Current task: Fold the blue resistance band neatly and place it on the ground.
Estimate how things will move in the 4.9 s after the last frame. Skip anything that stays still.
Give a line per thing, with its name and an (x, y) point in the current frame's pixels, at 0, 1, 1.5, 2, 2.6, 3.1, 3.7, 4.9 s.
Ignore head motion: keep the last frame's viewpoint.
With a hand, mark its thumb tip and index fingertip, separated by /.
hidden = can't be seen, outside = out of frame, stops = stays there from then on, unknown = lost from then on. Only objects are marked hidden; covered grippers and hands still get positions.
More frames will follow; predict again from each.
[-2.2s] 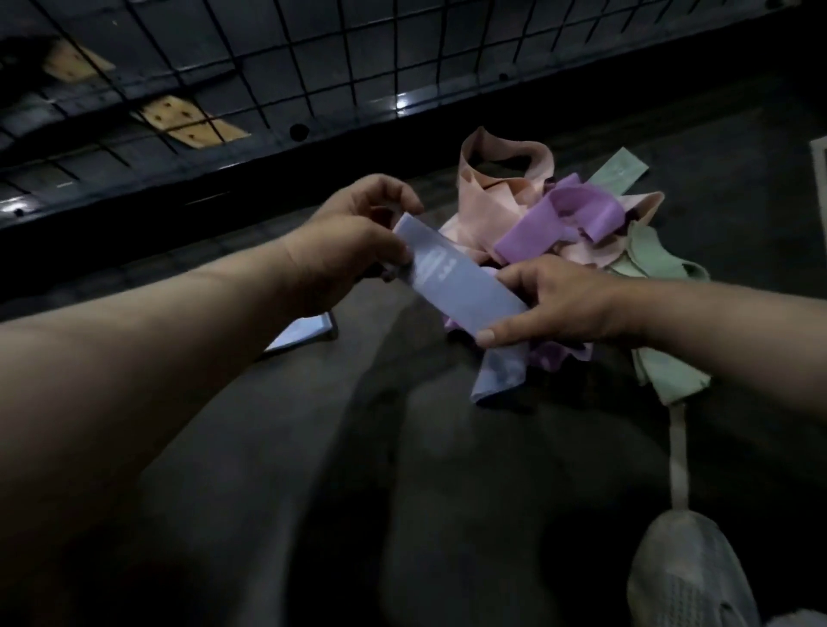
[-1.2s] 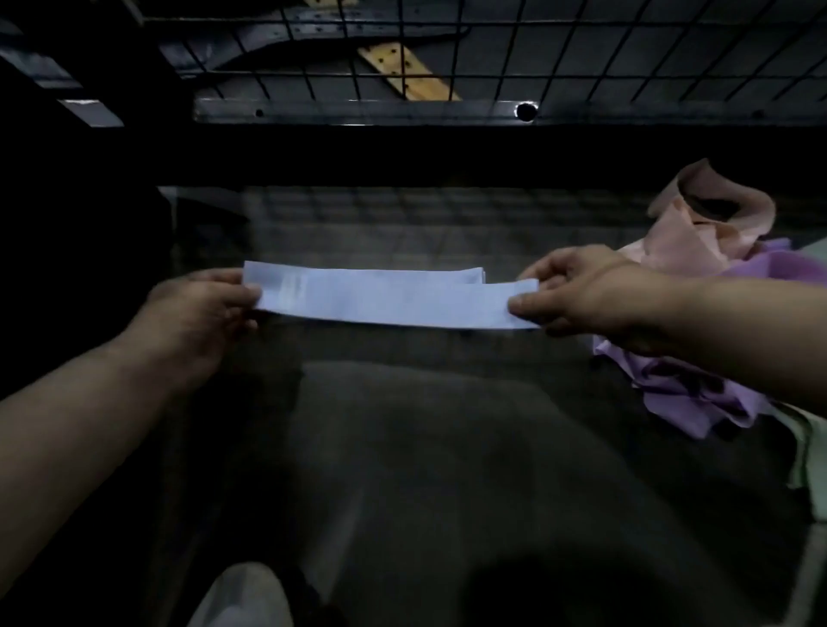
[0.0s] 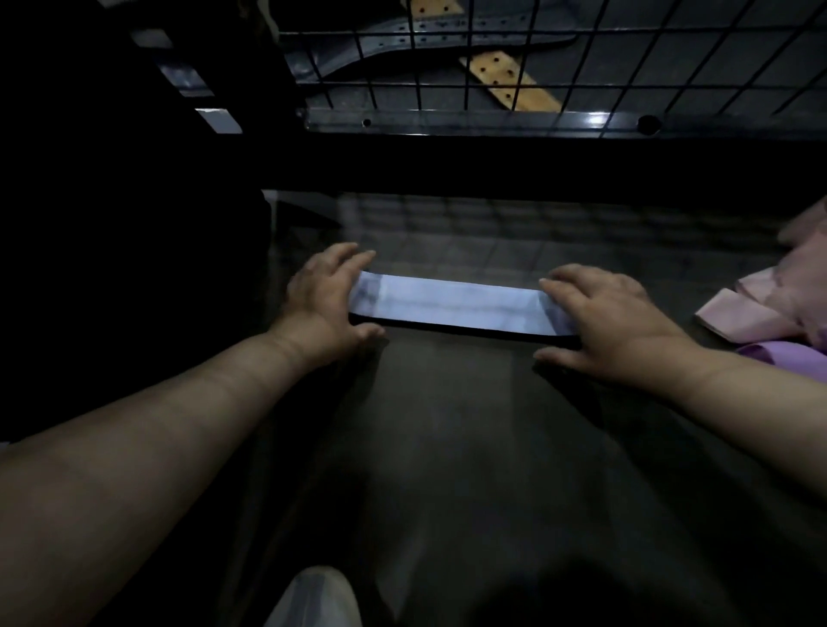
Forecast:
blue resistance band: hidden hidden hidden hidden outside (823, 457) outside (650, 367)
bunch of purple resistance bands: (788, 358) (788, 358) (788, 358) (788, 358) outside outside stops
left hand: (380, 327)/(364, 249) (336, 284)/(350, 291) (347, 281)/(348, 283) (406, 285)/(378, 252) (762, 446)/(758, 418) (788, 438)/(775, 406) (806, 431)/(819, 424) (510, 305)/(518, 309)
right hand: (538, 355)/(545, 282) (571, 302)/(576, 325) (573, 303)/(590, 310) (721, 452)/(713, 381) outside outside outside (801, 396)/(786, 384)

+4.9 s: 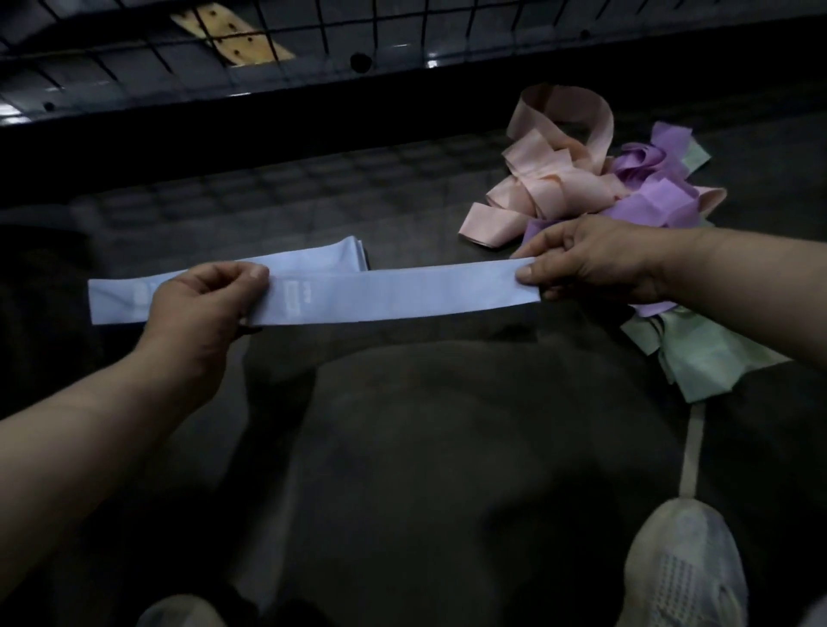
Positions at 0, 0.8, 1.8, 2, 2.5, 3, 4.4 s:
blue resistance band: (392, 292) (207, 273) (231, 282) (233, 283) (230, 285) (235, 284) (210, 282)
stack of blue resistance bands: (239, 266) (239, 266) (239, 266) (239, 266) (239, 266) (249, 294) (223, 287)
left hand: (262, 272)/(268, 274) (62, 271)/(59, 277) (100, 283)/(91, 283) (100, 283)/(92, 284) (97, 289)/(111, 291) (91, 281)/(118, 298) (90, 278)/(109, 290)
right hand: (518, 279)/(509, 272) (336, 234)/(344, 224) (347, 247)/(346, 234) (350, 247)/(350, 229) (348, 246)/(366, 250) (346, 242)/(371, 243) (250, 314)/(247, 277)

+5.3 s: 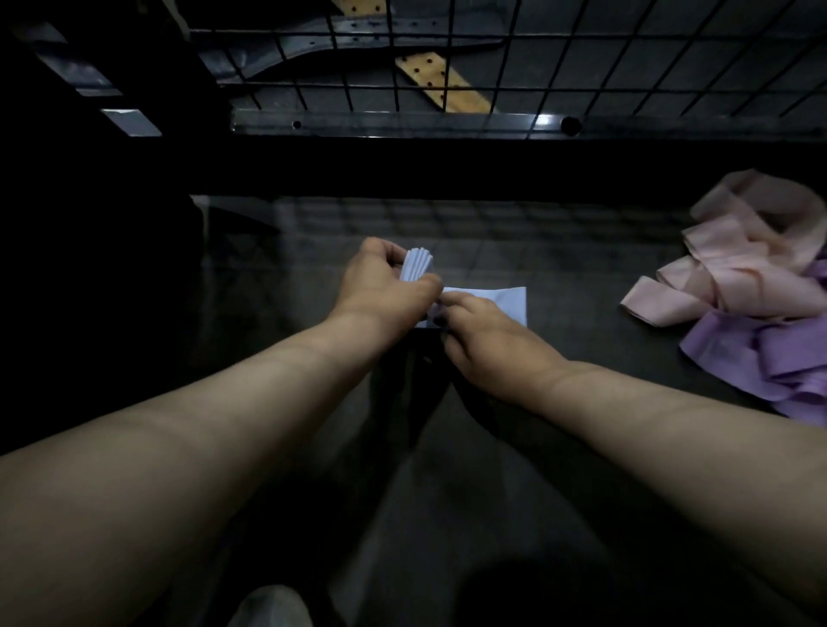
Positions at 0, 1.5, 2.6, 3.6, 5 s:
stack of blue resistance bands: (452, 295) (478, 303) (464, 301) (476, 328) (461, 344)
left hand: (425, 272)/(405, 256) (466, 314)/(484, 292) (422, 332)/(421, 275) (416, 362)/(433, 332) (415, 377)/(416, 356)
right hand: (445, 337)/(436, 314) (496, 301)/(514, 312) (485, 300)/(509, 310) (499, 363)/(519, 329) (495, 367)/(490, 329)

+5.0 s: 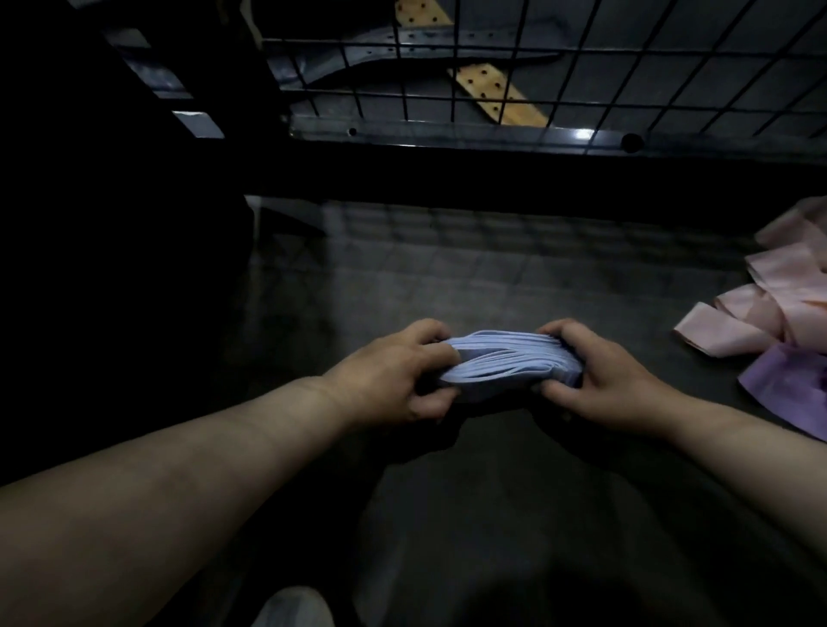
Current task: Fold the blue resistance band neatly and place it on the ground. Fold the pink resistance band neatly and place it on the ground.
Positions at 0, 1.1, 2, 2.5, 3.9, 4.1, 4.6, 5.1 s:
stack of blue resistance bands: (508, 362) (417, 274) (412, 266) (418, 268) (394, 264) stops
pink resistance band: hidden hidden hidden hidden (728, 368) (736, 392) (654, 483) (599, 458)
left hand: (455, 391)/(456, 369) (379, 317)/(385, 272) (381, 248)/(358, 234) (384, 277)/(381, 228) (608, 401)/(652, 354) (629, 472)/(654, 374) (698, 518)/(705, 501) (499, 464)/(492, 457)
right hand: (536, 386)/(534, 347) (451, 283)/(457, 288) (436, 279)/(448, 274) (436, 273)/(462, 257) (734, 416)/(713, 400) (696, 446)/(689, 432) (770, 416)/(786, 404) (742, 411)/(751, 402)

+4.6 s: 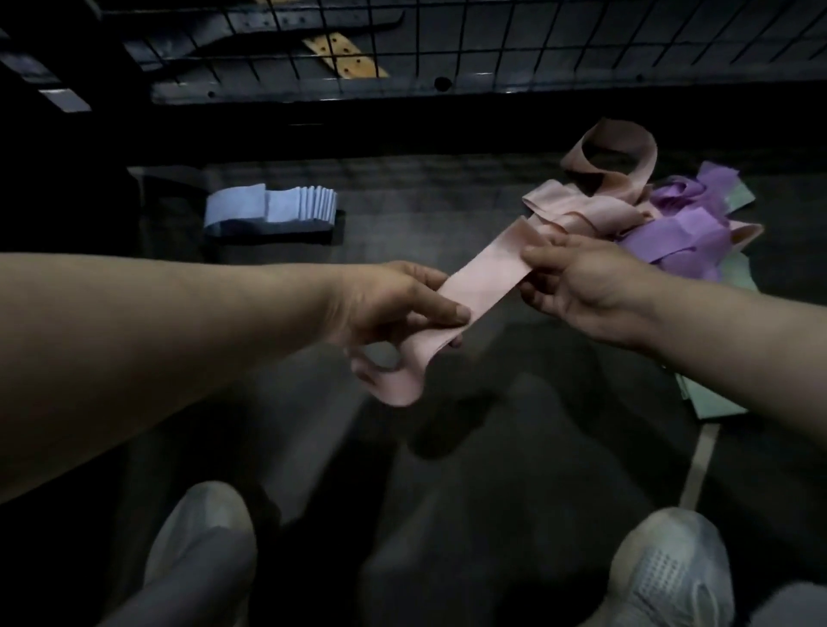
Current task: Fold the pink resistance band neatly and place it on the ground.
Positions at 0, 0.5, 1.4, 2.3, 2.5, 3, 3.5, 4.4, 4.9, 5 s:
pink resistance band: (446, 317) (410, 319) (381, 307) (394, 330) (395, 323) (381, 328) stops
pink resistance band: hidden hidden (517, 246) (517, 246) (517, 246) (513, 236) (448, 229) (454, 214) (426, 292) (415, 316)
left hand: (463, 325)/(474, 318) (346, 333)/(342, 332) (293, 318)/(287, 306) (312, 334)/(299, 340) (306, 338)/(300, 336) (335, 301)/(321, 280) (436, 254)/(445, 174) (340, 266)/(330, 257) (392, 354)/(383, 292) (426, 349)/(426, 296)
right hand: (518, 256)/(521, 243) (520, 267)/(521, 257) (509, 313)/(509, 301) (503, 327)/(513, 325) (518, 298)/(520, 279) (491, 283)/(485, 250) (438, 188)/(437, 151) (567, 167)/(572, 146) (453, 249)/(446, 225) (423, 301)/(415, 282)

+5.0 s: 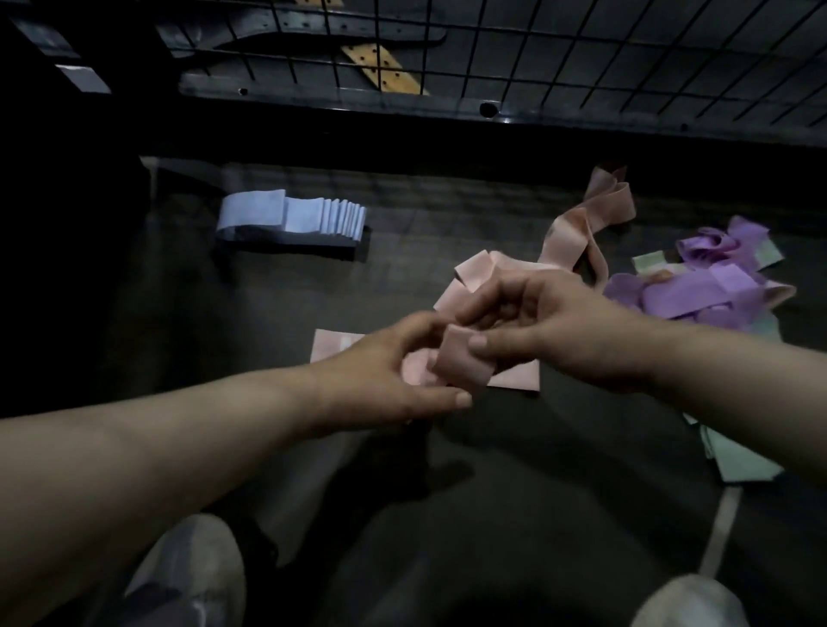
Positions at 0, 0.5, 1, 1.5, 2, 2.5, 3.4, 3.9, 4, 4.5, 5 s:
pink resistance band: (455, 358) (445, 409) (435, 329) (417, 344) (425, 363) (426, 364) (426, 363) (430, 362) (427, 360) (403, 381) (431, 381)
bunch of pink resistance bands: (530, 259) (533, 279) (544, 260) (544, 260) (544, 260) (544, 260) (544, 260) (544, 260) (544, 260) (544, 260) (557, 253)
left hand: (469, 398)/(467, 337) (468, 402)/(471, 403) (413, 283)/(430, 282) (318, 321)/(322, 310) (317, 359)/(310, 349) (323, 356)/(315, 346) (322, 343)/(315, 344) (317, 348)/(322, 346) (313, 349)/(315, 346) (288, 373)/(288, 381) (428, 318)/(412, 295)
right hand: (473, 348)/(463, 324) (467, 342)/(478, 326) (457, 337)/(428, 366) (508, 377)/(507, 369) (522, 369)/(528, 358) (524, 371)/(537, 360) (524, 351)/(536, 359) (528, 364)/(536, 367) (526, 359)/(534, 364) (509, 366)/(524, 356) (567, 316)/(565, 318)

